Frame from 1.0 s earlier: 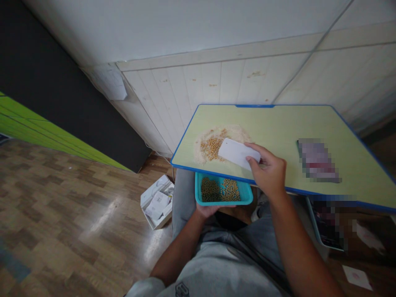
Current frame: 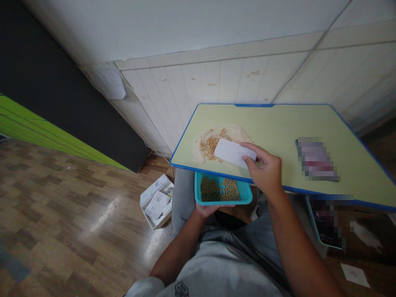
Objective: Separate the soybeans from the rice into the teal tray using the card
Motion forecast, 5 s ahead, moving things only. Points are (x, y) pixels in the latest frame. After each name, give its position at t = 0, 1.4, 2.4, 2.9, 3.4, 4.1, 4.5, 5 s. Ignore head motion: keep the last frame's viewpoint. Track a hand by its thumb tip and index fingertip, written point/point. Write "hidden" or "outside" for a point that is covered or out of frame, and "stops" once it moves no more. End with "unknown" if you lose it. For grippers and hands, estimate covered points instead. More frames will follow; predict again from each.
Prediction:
white card: (235, 153) (229, 156) (222, 162) (220, 163) (240, 151) (244, 156) (247, 148) (242, 150)
right hand: (245, 157)/(239, 145) (239, 158)/(231, 148) (233, 161)/(224, 152) (229, 162)/(220, 154) (248, 155)/(245, 144) (252, 158)/(248, 146) (256, 153)/(254, 140) (252, 154)/(247, 142)

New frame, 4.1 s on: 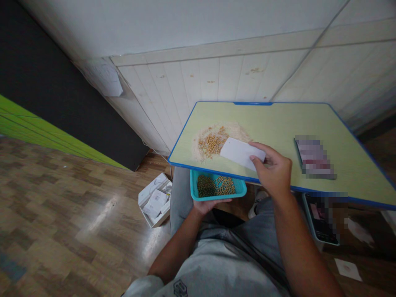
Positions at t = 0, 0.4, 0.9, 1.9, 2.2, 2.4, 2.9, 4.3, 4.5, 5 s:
white card: (243, 154) (247, 146) (241, 149) (234, 154) (234, 154) (233, 156) (232, 160) (228, 161) (224, 164) (247, 153)
right hand: (251, 157)/(247, 145) (255, 152)/(253, 138) (251, 153)/(246, 141) (244, 156)/(239, 145) (244, 156)/(238, 145) (243, 157)/(238, 147) (241, 160)/(235, 151) (238, 162)/(232, 151) (234, 165)/(226, 153) (255, 156)/(253, 143)

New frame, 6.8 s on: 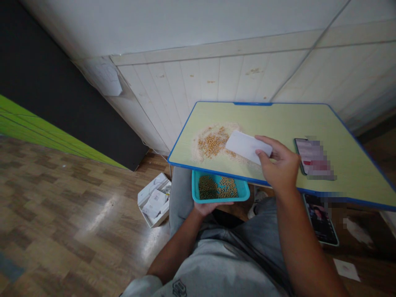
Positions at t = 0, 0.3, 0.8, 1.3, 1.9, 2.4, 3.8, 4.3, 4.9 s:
white card: (249, 148) (247, 148) (245, 149) (243, 153) (241, 155) (239, 158) (230, 161) (202, 158) (213, 162)
teal plastic tray: (220, 186) (220, 186) (220, 186) (219, 185) (220, 186) (220, 185) (217, 184) (204, 181) (206, 182)
left hand: (204, 182)/(217, 174) (204, 182)/(218, 174) (205, 183)/(218, 174) (203, 182)/(215, 174) (202, 182)/(216, 174) (201, 181)/(217, 174) (198, 179)/(216, 173) (187, 177)/(203, 171) (189, 179)/(205, 171)
right hand: (258, 151)/(254, 138) (257, 151)/(253, 139) (254, 153)/(251, 141) (253, 156)/(248, 145) (251, 157)/(246, 146) (249, 159)/(244, 150) (241, 161)/(234, 152) (211, 159)/(199, 150) (224, 163)/(213, 154)

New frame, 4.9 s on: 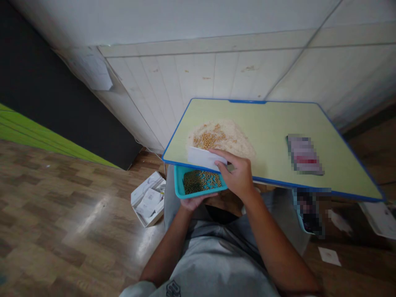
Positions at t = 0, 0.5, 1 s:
white card: (207, 159) (224, 156) (235, 149)
right hand: (218, 161)/(207, 152) (235, 158)/(227, 147) (244, 152)/(239, 139)

